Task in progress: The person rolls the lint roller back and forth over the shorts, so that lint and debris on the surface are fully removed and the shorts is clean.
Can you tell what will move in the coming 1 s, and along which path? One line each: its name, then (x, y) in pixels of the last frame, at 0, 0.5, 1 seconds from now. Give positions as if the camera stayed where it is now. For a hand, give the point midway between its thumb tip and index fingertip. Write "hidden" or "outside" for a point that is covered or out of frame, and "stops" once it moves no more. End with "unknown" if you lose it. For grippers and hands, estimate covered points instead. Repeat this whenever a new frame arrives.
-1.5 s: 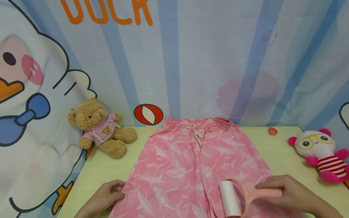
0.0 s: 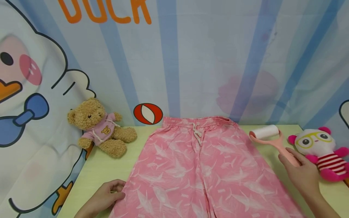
pink lint roller with white roll: (274, 142) (275, 147) (275, 149)

